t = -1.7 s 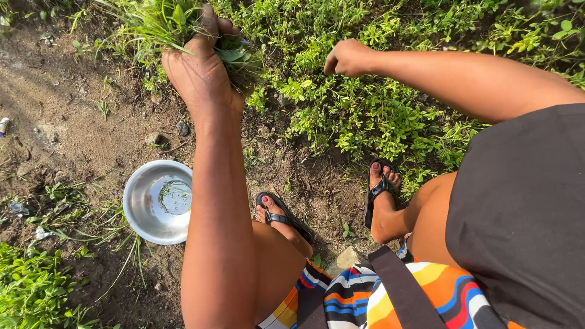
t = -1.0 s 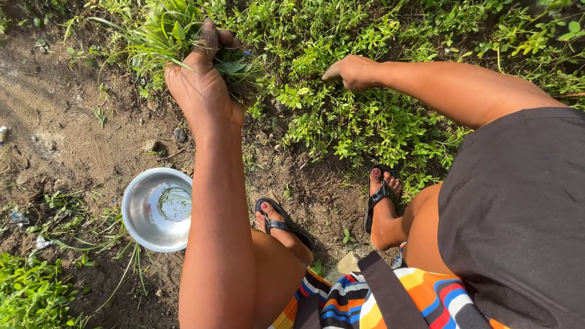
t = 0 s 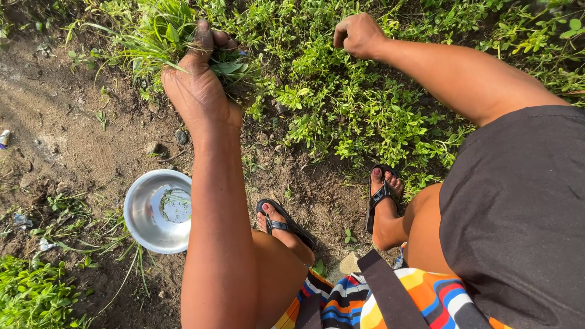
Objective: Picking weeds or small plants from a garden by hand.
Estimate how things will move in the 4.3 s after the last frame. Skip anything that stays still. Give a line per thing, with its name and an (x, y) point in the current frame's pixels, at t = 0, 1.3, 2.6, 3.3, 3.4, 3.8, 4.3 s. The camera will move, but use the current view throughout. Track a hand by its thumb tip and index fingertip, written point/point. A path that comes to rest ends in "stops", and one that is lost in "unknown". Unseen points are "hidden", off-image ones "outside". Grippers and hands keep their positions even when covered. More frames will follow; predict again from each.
left hand: (200, 26)/(202, 30) (193, 28)/(189, 29) (170, 41)/(169, 52) (158, 64)/(166, 72) (173, 68)/(174, 72) (189, 74)/(194, 86) (188, 96)/(187, 100)
right hand: (347, 40)/(336, 45) (350, 69)/(351, 69) (296, 110)/(288, 109) (295, 103)/(278, 92) (297, 99)/(280, 84) (343, 185)/(333, 167) (353, 134)/(330, 108)

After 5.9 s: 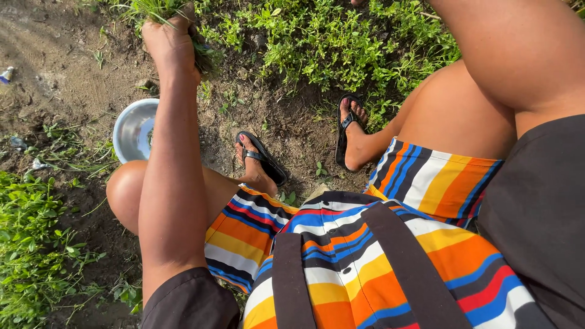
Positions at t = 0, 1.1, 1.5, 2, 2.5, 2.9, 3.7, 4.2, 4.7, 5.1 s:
left hand: (188, 8)/(183, 17) outside/(137, 12) outside/(137, 6) outside outside outside outside outside outside outside

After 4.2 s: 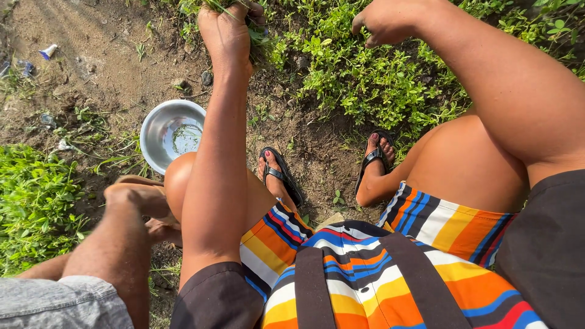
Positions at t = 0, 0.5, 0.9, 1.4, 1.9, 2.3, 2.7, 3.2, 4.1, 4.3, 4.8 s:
left hand: (243, 0)/(249, 1) (258, 7)/(263, 4) (246, 1)/(244, 1) outside outside outside outside outside outside outside (309, 3)/outside
right hand: (366, 49)/(352, 30) (366, 36)/(348, 26) (361, 40)/(346, 39) (339, 85)/(327, 68) (336, 80)/(332, 79) (345, 74)/(342, 73) (351, 68)/(347, 71) (347, 67)/(343, 72) (340, 49)/(341, 48) (338, 24)/(338, 21) (327, 1)/outside

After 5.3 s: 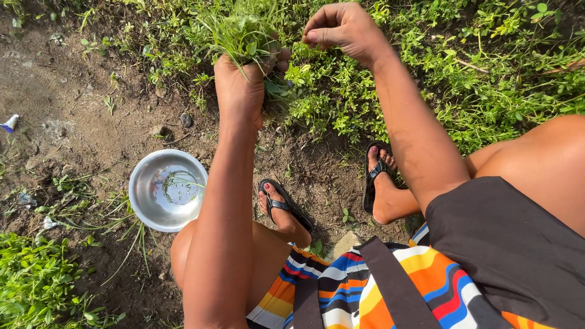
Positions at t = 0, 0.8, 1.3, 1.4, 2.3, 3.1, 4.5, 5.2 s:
left hand: (274, 50)/(274, 38) (271, 40)/(269, 28) (273, 39)/(269, 25) (268, 39)/(267, 25) (259, 37)/(249, 31) (228, 32)/(224, 33) (210, 23)/(207, 24) (211, 25)/(209, 23)
right hand: (311, 40)/(309, 33) (336, 71)/(333, 65) (339, 67)/(337, 65) (336, 60)/(338, 58) (260, 47)/(261, 40) (336, 56)/(329, 44) (317, 46)/(307, 41) (308, 58)/(303, 53)

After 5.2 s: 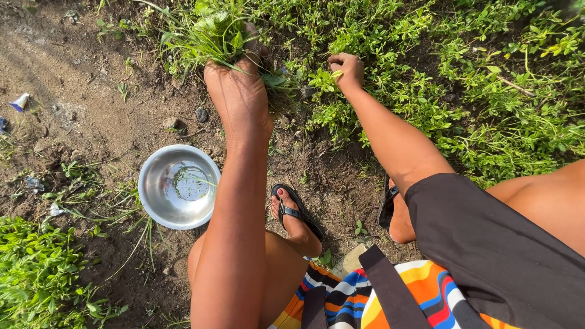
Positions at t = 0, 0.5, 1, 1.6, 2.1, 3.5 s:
left hand: (252, 37)/(248, 35) (236, 39)/(235, 35) (203, 42)/(194, 40) (207, 38)/(195, 32) (214, 41)/(200, 33) (222, 51)/(213, 41)
right hand: (333, 65)/(328, 59) (310, 95)/(311, 79) (321, 113)/(318, 102) (332, 116)/(347, 96) (338, 96)/(331, 84) (329, 89)/(329, 84)

